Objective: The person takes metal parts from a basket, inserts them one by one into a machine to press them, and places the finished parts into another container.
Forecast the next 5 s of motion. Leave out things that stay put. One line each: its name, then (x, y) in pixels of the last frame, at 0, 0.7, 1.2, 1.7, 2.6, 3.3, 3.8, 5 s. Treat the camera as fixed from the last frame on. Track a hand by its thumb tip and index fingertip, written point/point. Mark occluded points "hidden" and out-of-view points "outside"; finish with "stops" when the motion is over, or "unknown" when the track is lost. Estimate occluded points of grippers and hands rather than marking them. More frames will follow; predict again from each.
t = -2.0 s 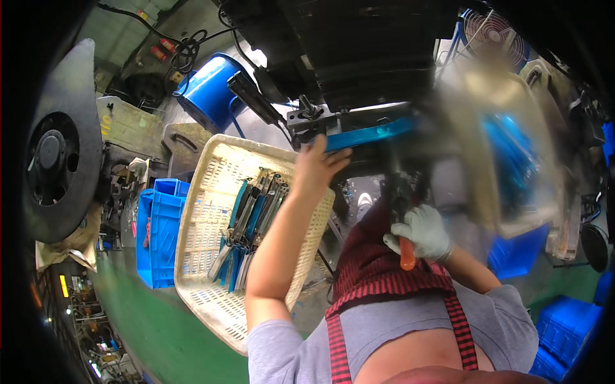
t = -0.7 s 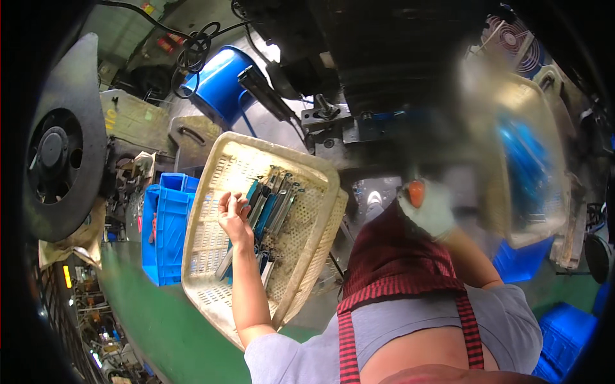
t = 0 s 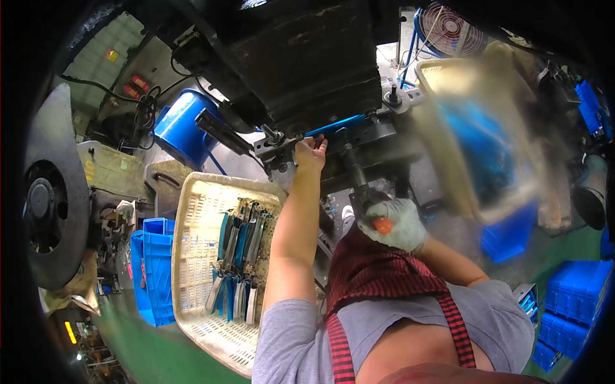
orange-handled clamp lever: (382, 226) (362, 175) (382, 262) (382, 262) (382, 262) (391, 272) (356, 176) (386, 268)
blue metal channel part: (335, 127) (346, 126) (354, 126) (484, 114) hidden hidden hidden hidden
blue metal channel part: hidden hidden (226, 242) (212, 221) (320, 153) (342, 129) (328, 129) hidden
left hand: (304, 136)/(309, 134) (236, 266)/(221, 258) (224, 263)/(216, 261) (165, 240)/(175, 232) (282, 169)/(295, 169) (303, 133)/(311, 132) (247, 246)/(237, 236) (298, 184)/(308, 180)
right hand: (363, 224)/(375, 216) (347, 182)/(358, 170) (393, 125)/(398, 124) (481, 155)/(492, 127) (488, 115)/(493, 104) (394, 256)/(379, 248) (346, 185)/(355, 172) (409, 184)/(407, 175)

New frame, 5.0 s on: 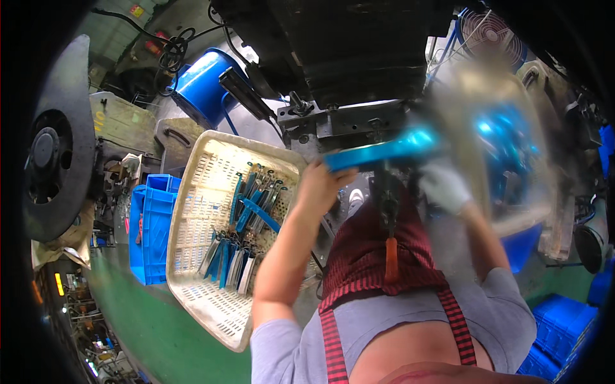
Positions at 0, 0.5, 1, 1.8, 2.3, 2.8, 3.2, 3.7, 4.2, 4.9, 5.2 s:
cream perforated plastic basket: (235, 235) (235, 235) (235, 235) (246, 230) (205, 229) (218, 216) stops
orange-handled clamp lever: (392, 259) (393, 258) (381, 161) (382, 167) (382, 167) (382, 167) (382, 168) (405, 257) (405, 257) (402, 255) (383, 163)
blue metal channel part: (378, 152) (366, 108) (363, 105) (363, 105) (363, 105) (363, 105) (363, 105) (443, 115) (501, 130) hidden hidden
blue metal channel part: hidden hidden hidden hidden hidden (234, 203) (234, 203) (242, 199) (224, 189) (362, 111) (362, 113)
left hand: (320, 157)/(331, 155) (321, 115)/(333, 114) (315, 194)/(296, 174) (191, 239)/(181, 240) (135, 251)/(126, 254) (162, 229)/(147, 224) (172, 223)/(166, 218) (231, 218)/(220, 207) (210, 203)/(199, 194) (334, 112)/(339, 108) (250, 169)/(244, 169)
right hand: (431, 179)/(429, 170) (393, 246)/(386, 231) (369, 171)/(379, 153) (313, 225)/(321, 217) (278, 216)/(279, 209) (303, 218)/(300, 214) (386, 171)/(383, 156) (415, 123)/(418, 112) (494, 135)/(498, 136) (389, 239)/(385, 222) (372, 169)/(381, 152)

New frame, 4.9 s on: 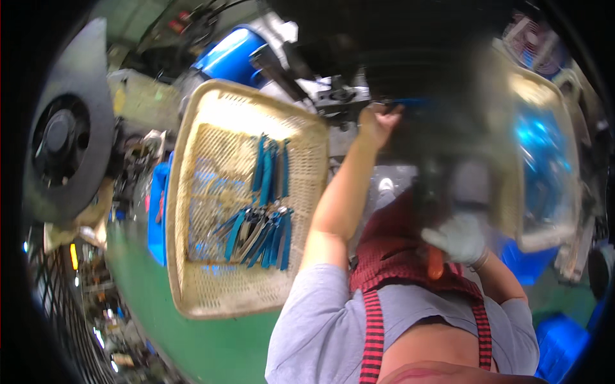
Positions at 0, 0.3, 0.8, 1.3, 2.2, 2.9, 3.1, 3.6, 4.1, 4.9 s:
orange-handled clamp lever: (435, 260) (428, 163) (431, 267) (431, 267) (428, 163) (429, 267) (429, 267) (428, 159) (448, 244) (448, 244)
blue metal channel part: (408, 104) (409, 106) (409, 110) (555, 162) hidden hidden hidden hidden hidden hidden
blue metal channel part: hidden hidden (256, 166) (366, 120) hidden (549, 155) hidden hidden hidden hidden
blue metal channel part: hidden hidden hidden hidden (274, 169) (359, 120) (415, 103) hidden hidden hidden
blue metal channel part: hidden hidden hidden hidden hidden hidden hidden (266, 168) (276, 172) (383, 111)
left hand: (378, 101)/(383, 97) (283, 153)/(276, 153) (246, 185)/(240, 183) (323, 125)/(325, 125) (288, 193)/(282, 192) (315, 128)/(319, 128) (369, 103)/(376, 102) (268, 185)/(259, 185) (278, 201)/(270, 195) (340, 110)/(344, 113)
right hand: (427, 245)/(426, 227) (417, 169)/(427, 151) (460, 125)/(454, 127) (549, 165)/(551, 165) (421, 170)/(431, 161) (546, 162)/(549, 161) (469, 221)/(471, 204) (418, 165)/(427, 151) (454, 147)/(445, 154) (465, 215)/(468, 189)

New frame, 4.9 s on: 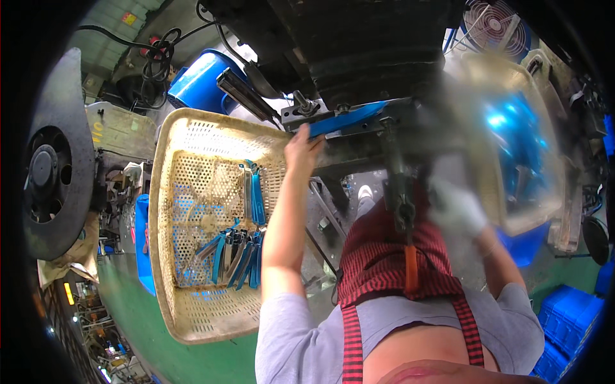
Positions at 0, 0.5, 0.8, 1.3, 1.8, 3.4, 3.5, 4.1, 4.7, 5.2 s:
orange-handled clamp lever: (411, 269) (394, 163) (394, 163) (412, 266) (412, 266) (412, 266) (412, 266) (410, 268) (389, 166) (414, 262)
blue metal channel part: (346, 119) (367, 106) (372, 106) (377, 105) hidden hidden hidden hidden hidden hidden
blue metal channel part: hidden hidden (255, 193) (241, 196) (357, 110) (516, 147) hidden hidden hidden hidden
blue metal channel part: hidden hidden hidden hidden hidden (234, 200) (248, 183) (380, 105) (377, 108) (374, 111)
blue metal channel part: hidden hidden hidden hidden hidden hidden (251, 200) (251, 200) (248, 187) (231, 198)
left hand: (305, 124)/(310, 127) (257, 176)/(245, 178) (266, 217)/(254, 218) (237, 200)/(228, 190) (322, 117)/(327, 118) (214, 208)/(221, 202) (222, 197)/(228, 190) (337, 115)/(346, 113) (254, 207)/(245, 207) (228, 204)/(219, 199)
right hand: (442, 210)/(441, 184) (384, 169)/(394, 154) (385, 168)/(395, 154) (418, 104)/(425, 98) (457, 206)/(459, 188) (512, 150)/(517, 151) (489, 169)/(492, 158) (411, 241)/(407, 226) (391, 179)/(399, 160) (419, 137)/(421, 133)

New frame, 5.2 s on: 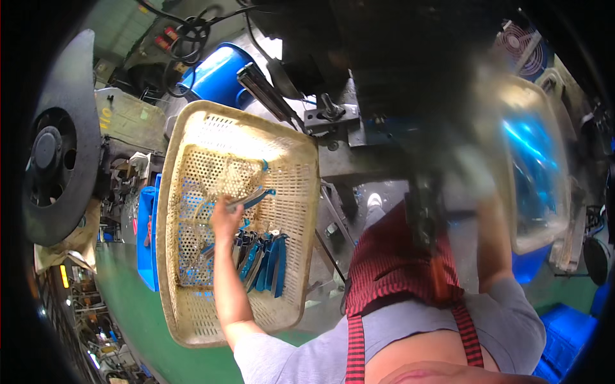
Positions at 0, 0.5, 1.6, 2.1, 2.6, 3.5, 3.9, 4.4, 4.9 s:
blue metal channel part: (250, 201) (362, 140) (566, 206) (566, 206) (566, 206) (566, 206) hidden hidden hidden
blue metal channel part: hidden hidden hidden (232, 228) (402, 117) (400, 118) (477, 133) (519, 164) (519, 164)
blue metal channel part: hidden hidden hidden hidden hidden (229, 247) (245, 242) (273, 201) (296, 176)
left hand: (240, 205)/(230, 198) (312, 141)/(321, 144) (225, 274)/(220, 271) (200, 228)/(205, 221) (363, 122)/(371, 117) (224, 262)/(221, 264) (224, 238)/(221, 237) (213, 218)/(224, 213) (233, 193)/(244, 190)
right hand: (444, 153)/(445, 148) (528, 181)/(534, 182) (444, 144)/(439, 144) (531, 164)/(536, 160) (425, 264)/(426, 251) (444, 135)/(443, 135) (510, 154)/(509, 154) (549, 204)/(555, 208) (534, 179)/(551, 163)

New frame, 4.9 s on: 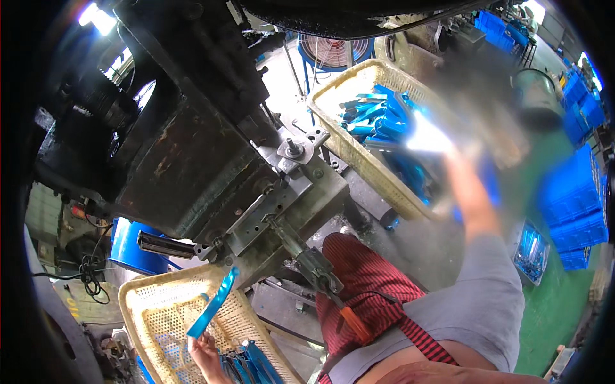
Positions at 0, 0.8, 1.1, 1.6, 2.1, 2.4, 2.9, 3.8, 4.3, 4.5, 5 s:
orange-handled clamp lever: (356, 324) (356, 324) (349, 325) (252, 292) (284, 358) (284, 358) (284, 358) (323, 281) (359, 317) (359, 317) (289, 249)
blue metal channel part: (213, 303) (220, 258) (245, 219) (243, 214) (261, 199) (269, 193) hidden hidden hidden hidden hidden
blue metal channel part: hidden hidden hidden hidden (242, 370) (225, 356) (258, 204) (307, 171) (334, 154) (383, 119) hidden
blue metal channel part: hidden hidden hidden hidden hidden hidden hidden hidden (212, 319) (228, 253) (244, 215)
left hand: (189, 335)/(194, 329) (202, 287)/(206, 279) (227, 240)/(233, 232) (235, 288)/(225, 283) outside (189, 368)/(188, 367) (230, 230)/(233, 225) outside (195, 342)/(193, 335) (213, 274)/(216, 269) (232, 285)/(221, 281)
right hand: (411, 146)/(419, 114) (353, 103)/(349, 88) (353, 286)/(332, 284) (286, 258)/(285, 238) (300, 211)/(294, 221) (304, 173)/(308, 162) (371, 198)/(364, 187) (297, 250)/(296, 249) (370, 147)/(372, 144) (394, 130)/(400, 120) (292, 260)/(291, 244)

